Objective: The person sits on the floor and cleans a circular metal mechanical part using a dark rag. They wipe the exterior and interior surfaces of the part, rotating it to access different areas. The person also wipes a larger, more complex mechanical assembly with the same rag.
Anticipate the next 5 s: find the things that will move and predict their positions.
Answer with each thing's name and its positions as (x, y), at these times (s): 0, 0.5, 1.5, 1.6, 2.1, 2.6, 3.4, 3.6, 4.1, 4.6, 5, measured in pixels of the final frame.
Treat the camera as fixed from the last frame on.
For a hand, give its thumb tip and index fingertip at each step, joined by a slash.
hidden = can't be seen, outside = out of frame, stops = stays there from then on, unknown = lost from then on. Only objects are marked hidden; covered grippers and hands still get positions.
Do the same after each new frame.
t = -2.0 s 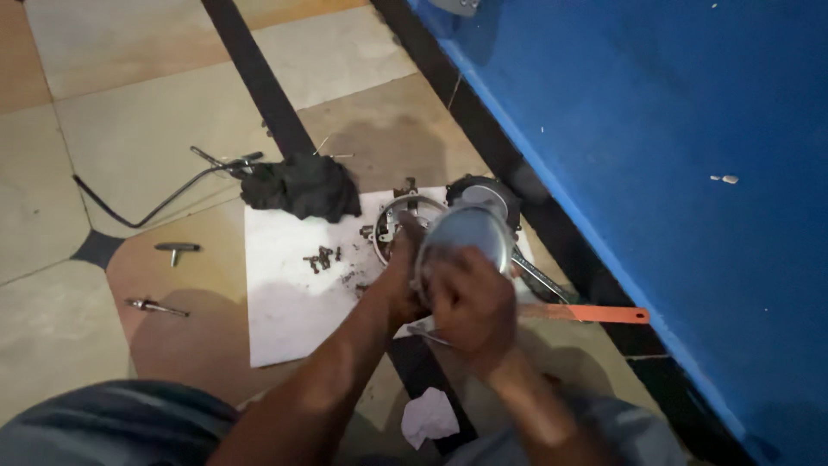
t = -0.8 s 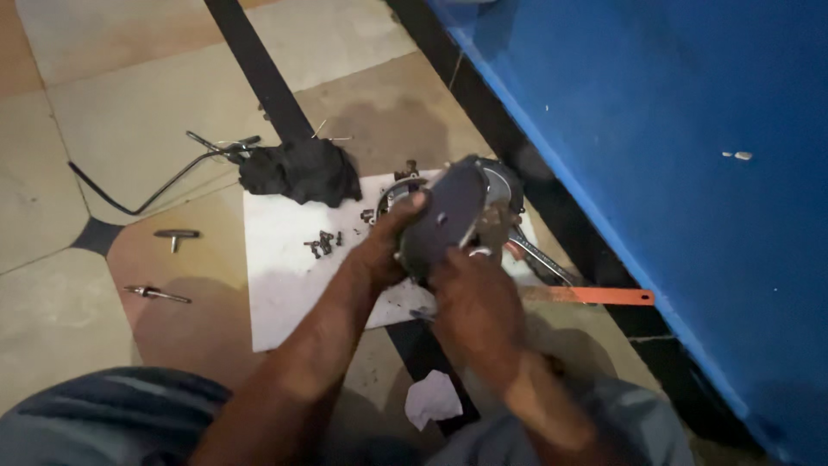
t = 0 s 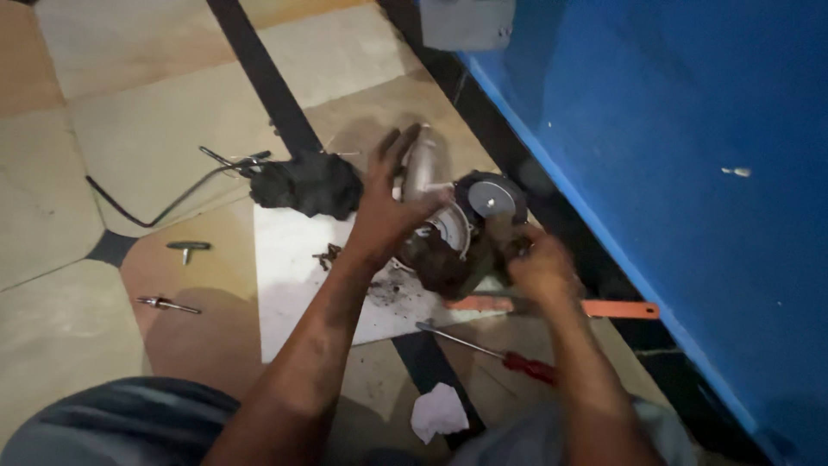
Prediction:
round metal cover plate: (423, 175) (437, 221) (431, 211) (467, 212) (439, 210) (431, 208) (441, 214) (451, 213) (455, 213) (453, 252) (441, 213)
dirty brown rag: (459, 259) (483, 241) (447, 254) (432, 248) (448, 265) (453, 249) (478, 243) (458, 237) (447, 251) (481, 216) (458, 228)
left hand: (455, 206)/(413, 123) (405, 196)/(451, 197) (387, 176)/(454, 192) (423, 191)/(473, 203) (409, 189)/(453, 197) (396, 189)/(441, 186) (429, 179)/(445, 180) (405, 178)/(470, 189) (412, 187)/(470, 204) (430, 195)/(485, 222) (410, 174)/(486, 185)
right hand: (502, 246)/(516, 228) (463, 260)/(463, 234) (443, 303)/(418, 259) (462, 274)/(442, 231) (441, 307)/(423, 258) (460, 279)/(457, 242) (452, 266)/(466, 250) (445, 267)/(451, 261) (428, 272)/(428, 262) (461, 234)/(463, 221) (427, 311)/(417, 284)

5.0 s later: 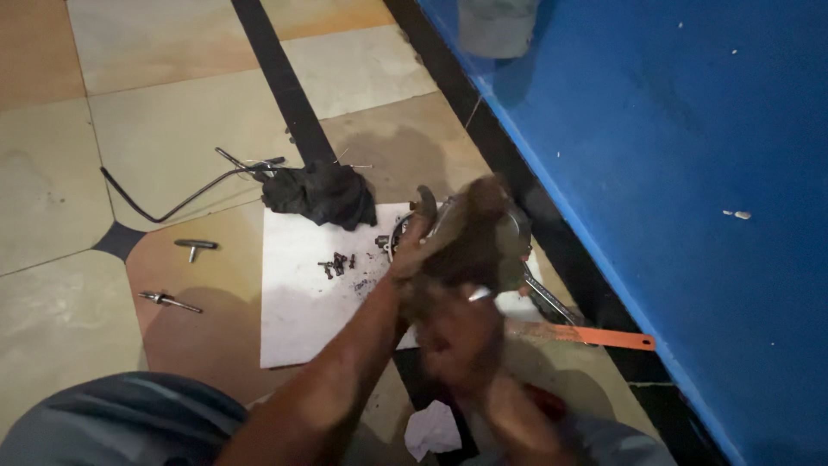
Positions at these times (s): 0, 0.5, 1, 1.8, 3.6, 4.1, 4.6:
round metal cover plate: (453, 230) (427, 222) (468, 257) (510, 235) (463, 236) stops
dirty brown rag: (466, 246) (451, 248) (513, 247) (513, 259) (485, 283) (488, 279) (486, 274)
left hand: (427, 191)/(497, 207) (405, 188)/(463, 201) (435, 210)/(477, 210) (479, 222)/(493, 224) unknown
right hand: (431, 326)/(424, 298) (430, 308)/(430, 289) (528, 249)/(526, 243) (515, 249)/(530, 242) (495, 240)/(494, 235) (495, 240)/(492, 234) (501, 241)/(499, 237)

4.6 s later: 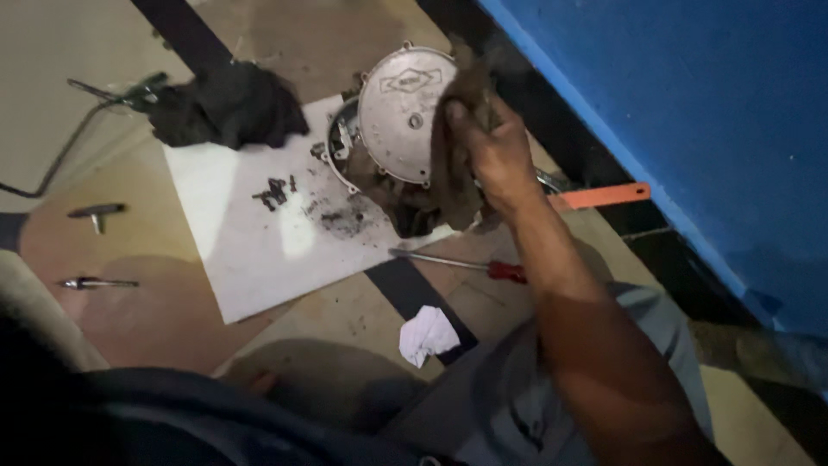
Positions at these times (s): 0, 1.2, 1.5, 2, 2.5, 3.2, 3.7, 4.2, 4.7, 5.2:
round metal cover plate: (408, 114) (377, 135) (405, 168) (413, 171) (407, 173) (395, 119) (365, 108) (373, 128) (382, 103) (382, 128)
dirty brown rag: (446, 162) (414, 51) (424, 61) (421, 29) (367, 27) (342, 163) (252, 209) (369, 208) (305, 179) (414, 147)
left hand: outside (299, 101)/(389, 59) (368, 123)/(419, 111) (371, 111)/(422, 122) (356, 106)/(409, 114) (354, 105)/(413, 90) (297, 55)/(369, 24) (281, 82)/(347, 48) (308, 91)/(390, 45) (284, 95)/(362, 9)
right hand: (454, 115)/(452, 112) (444, 135)/(442, 115) (461, 125)/(468, 140) (435, 120)/(445, 129) (445, 130)/(456, 122) (367, 227)/(382, 209) (382, 256)/(363, 201) (411, 209)/(427, 165) (332, 242)/(323, 179) (487, 134)/(484, 124)

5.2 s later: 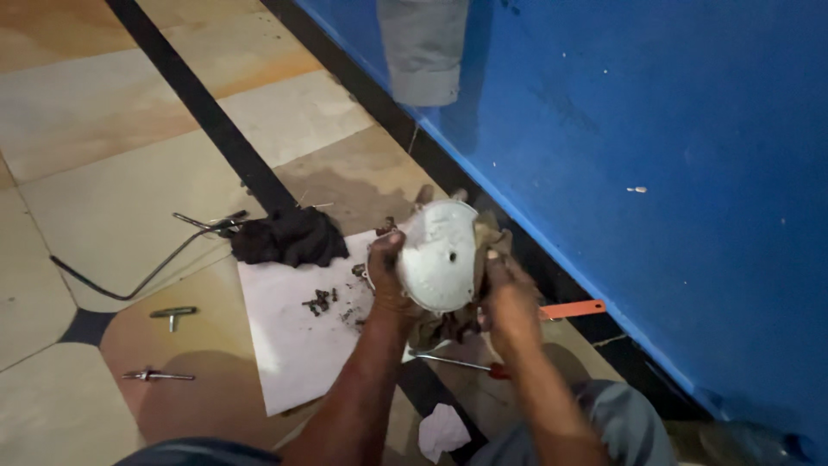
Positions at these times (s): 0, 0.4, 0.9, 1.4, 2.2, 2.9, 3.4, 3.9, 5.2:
round metal cover plate: (442, 255) (474, 288) (469, 268) (462, 249) (445, 231) (464, 245) (478, 283) (496, 274) (495, 290)
dirty brown rag: (481, 265) (500, 236) (498, 256) (491, 289) (420, 276) stops
small dark grey scouring piece: hidden hidden hidden hidden hidden hidden (529, 253) (521, 255) (511, 272)
left hand: (392, 236)/(432, 193) (482, 263)/(472, 251) (472, 241)/(458, 232) (452, 221)/(435, 212) (427, 207)/(417, 205) (446, 226)/(431, 216) (473, 262)/(469, 244) (486, 265)/(484, 240) (492, 299)/(498, 253)
right hand: (493, 261)/(489, 254) (507, 245)/(509, 254) (499, 275)/(513, 238) (508, 258)/(519, 244) (539, 241)/(522, 232) (501, 251)/(498, 238) (540, 244)/(533, 233) (506, 247)/(513, 235) (511, 239)/(513, 241)

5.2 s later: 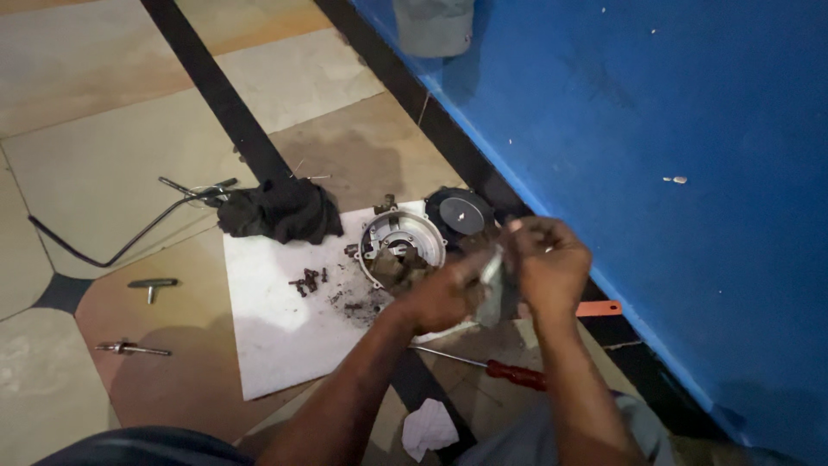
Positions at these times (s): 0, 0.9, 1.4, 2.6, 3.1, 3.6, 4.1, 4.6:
round metal cover plate: (493, 285) (495, 285) (494, 285) (514, 265) (477, 290) (484, 276) (477, 271) (482, 277)
small dark grey scouring piece: (512, 265) (512, 275) (511, 275) (551, 266) (501, 240) (515, 262) (506, 258) (515, 250)
left hand: (488, 295)/(500, 243) (498, 290)/(502, 242) (489, 291)/(501, 243) (488, 279)/(491, 220) (495, 267)/(494, 223) (490, 267)/(496, 238) (484, 268)/(489, 231) (480, 274)/(481, 230)
right hand: (515, 228)/(518, 230) (525, 231)/(536, 224) (528, 220)/(538, 212) (571, 219)/(573, 205) (499, 253)/(490, 245) (521, 232)/(513, 219) stops

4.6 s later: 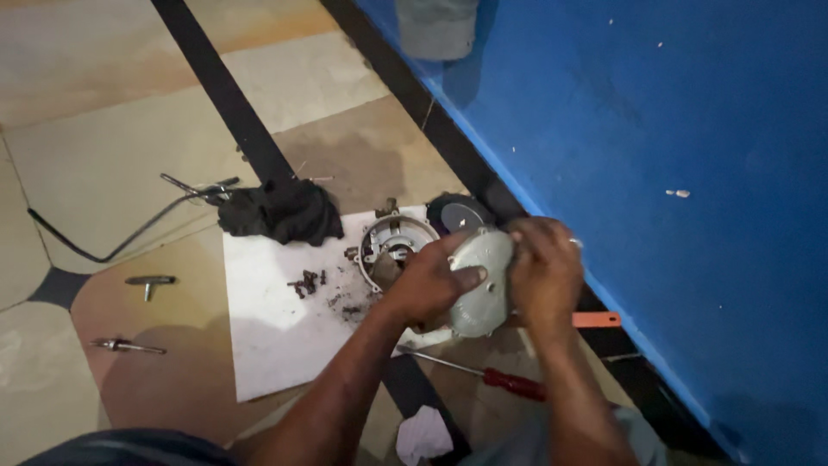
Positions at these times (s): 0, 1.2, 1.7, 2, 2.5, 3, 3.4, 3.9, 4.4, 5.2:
round metal cover plate: (481, 282) (487, 265) (476, 288) (467, 288) (463, 304) (461, 300) (465, 292) (471, 277) (487, 273) (471, 290)
small dark grey scouring piece: (516, 256) (528, 274) (525, 242) (503, 271) (484, 272) (482, 273) (490, 273) (508, 270) (533, 282) (497, 271)
left hand: (480, 280)/(482, 235) (475, 266)/(466, 229) (476, 270)/(471, 255) (470, 268)/(466, 256) (471, 281)/(473, 251) (471, 281)/(475, 250) (472, 278)/(476, 248) (476, 269)/(473, 239) (473, 263)/(459, 220) (478, 277)/(479, 249)
right hand: (520, 236)/(513, 224) (547, 236)/(540, 233) (532, 227)/(534, 219) (505, 247)/(499, 237) (486, 253)/(471, 241) (486, 259)/(471, 241) (502, 253)/(486, 235) (518, 246)/(511, 233) (545, 243)/(538, 231) (503, 249)/(488, 234)

